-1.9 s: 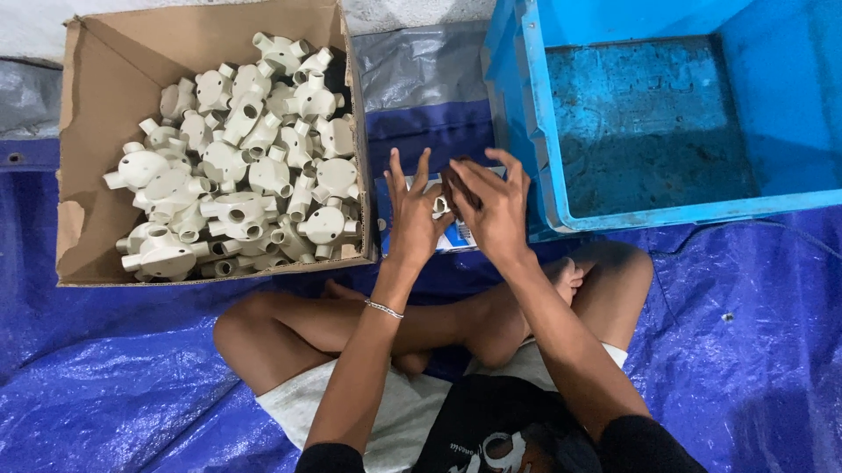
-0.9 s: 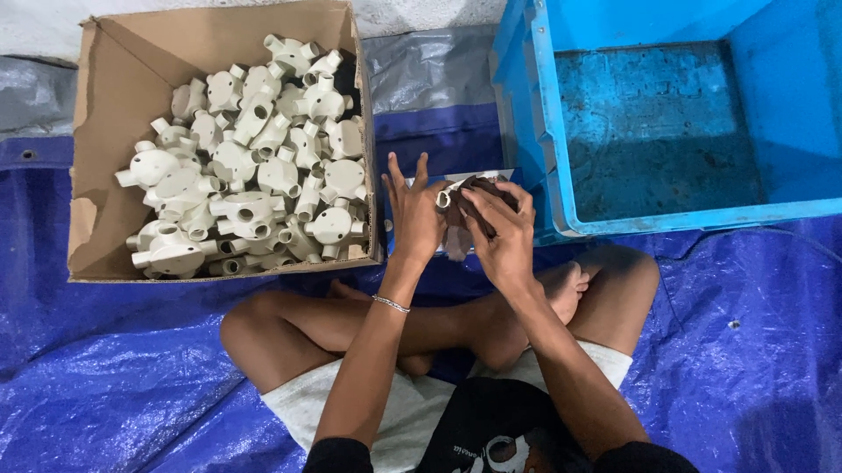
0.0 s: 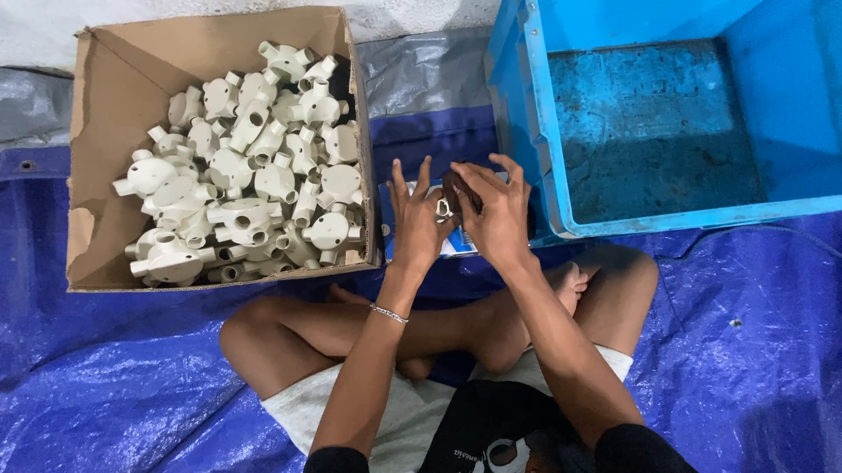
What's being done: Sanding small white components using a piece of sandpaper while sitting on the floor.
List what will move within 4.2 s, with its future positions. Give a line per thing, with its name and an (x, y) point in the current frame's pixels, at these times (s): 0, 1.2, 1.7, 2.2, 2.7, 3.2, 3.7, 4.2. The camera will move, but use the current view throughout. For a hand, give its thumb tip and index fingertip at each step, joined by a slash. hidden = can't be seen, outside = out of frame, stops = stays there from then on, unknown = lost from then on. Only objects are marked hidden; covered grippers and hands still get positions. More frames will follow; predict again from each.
dark brown piece of sandpaper: (462, 188) (467, 189) (464, 187) (473, 192) (474, 189) (471, 186) (480, 199) (495, 212)
left hand: (465, 206)/(448, 184) (459, 209)/(442, 179) (452, 221)/(444, 193) (454, 206)/(441, 182) (448, 211)/(440, 191) (456, 214)/(444, 194) (457, 216)/(445, 194) (465, 212)/(445, 196)
right hand: (461, 188)/(454, 161) (463, 207)/(451, 179) (460, 192)/(451, 166) (472, 215)/(460, 189) (469, 216)/(457, 190) (464, 204)/(453, 180) (480, 204)/(480, 179) (494, 209)/(496, 184)

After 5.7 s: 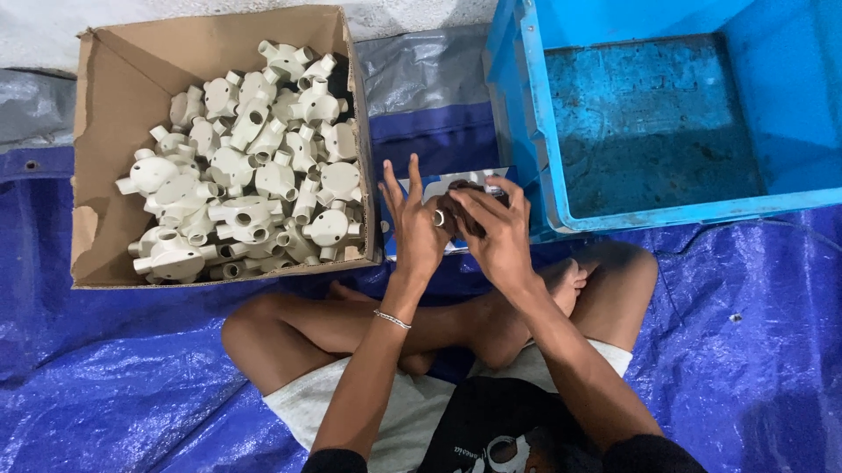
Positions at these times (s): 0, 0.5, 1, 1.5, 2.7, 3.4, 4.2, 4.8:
white plastic conduit junction box: (439, 218) (439, 219) (441, 220) (442, 222) (451, 200) (443, 213) (434, 201) (437, 204)
dark brown piece of sandpaper: (464, 202) (463, 203) (460, 199) (460, 197) (486, 198) (462, 190) stops
left hand: (459, 206)/(446, 194) (457, 202)/(443, 181) (448, 203)/(437, 169) (439, 222)/(445, 203) (456, 215)/(445, 191) (461, 212)/(445, 192) (431, 194)/(433, 179) (446, 196)/(441, 172)
right hand: (457, 210)/(452, 185) (459, 209)/(454, 178) (455, 204)/(448, 181) (453, 200)/(445, 178) (486, 200)/(489, 172) (462, 191)/(451, 167) (461, 210)/(450, 182) (463, 215)/(454, 188)

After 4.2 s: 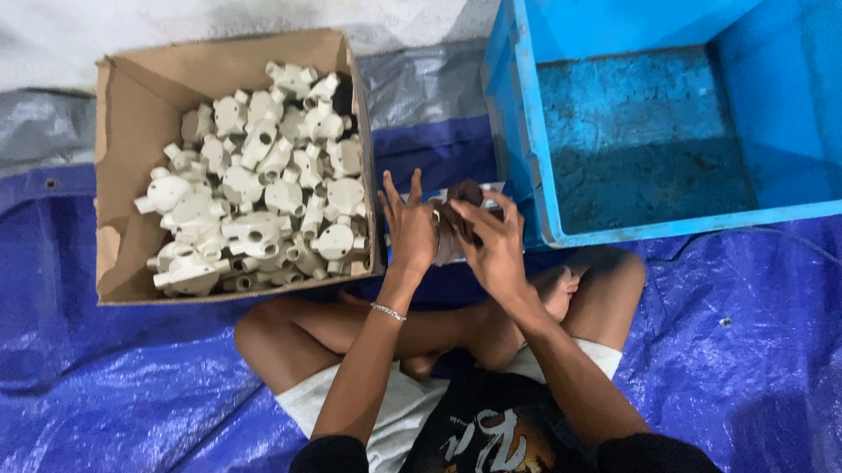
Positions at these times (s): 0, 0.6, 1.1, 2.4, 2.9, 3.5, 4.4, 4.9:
dark brown piece of sandpaper: (463, 205) (466, 208) (463, 204) (471, 205) (470, 203) (484, 222) (476, 209) (481, 210)
left hand: (432, 210)/(434, 196) (446, 211)/(442, 189) (444, 206)/(430, 180) (444, 223)/(443, 202) (443, 231)/(438, 204) (455, 221)/(438, 206) (464, 227)/(440, 211) (472, 243)/(433, 201)
right hand: (460, 227)/(450, 202) (463, 232)/(454, 208) (455, 231)/(448, 206) (466, 224)/(456, 200) (467, 225)/(457, 201) (490, 221)/(488, 206) (477, 226)/(470, 200) (485, 203)/(485, 178)

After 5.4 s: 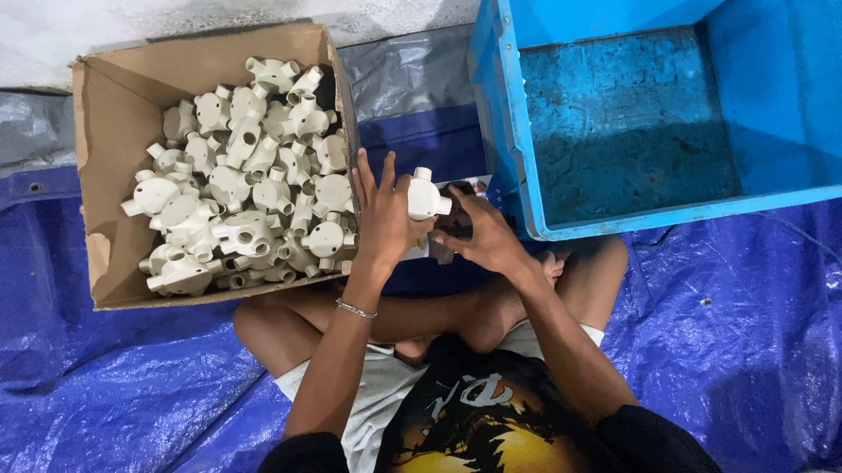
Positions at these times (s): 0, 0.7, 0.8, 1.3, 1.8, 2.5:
white plastic conduit junction box: (424, 198) (534, 146) (559, 137) (569, 135) (535, 146) (519, 147)
left hand: (431, 220)/(408, 179) (531, 178)/(527, 118) (554, 167)/(551, 111) (569, 178)/(562, 127) (570, 176)/(551, 162) (546, 197)/(538, 187)
right hand: (441, 238)/(450, 186) (556, 180)/(555, 97) (575, 180)/(579, 91) (578, 159)/(574, 106) (548, 138)/(558, 127) (517, 164)/(536, 173)

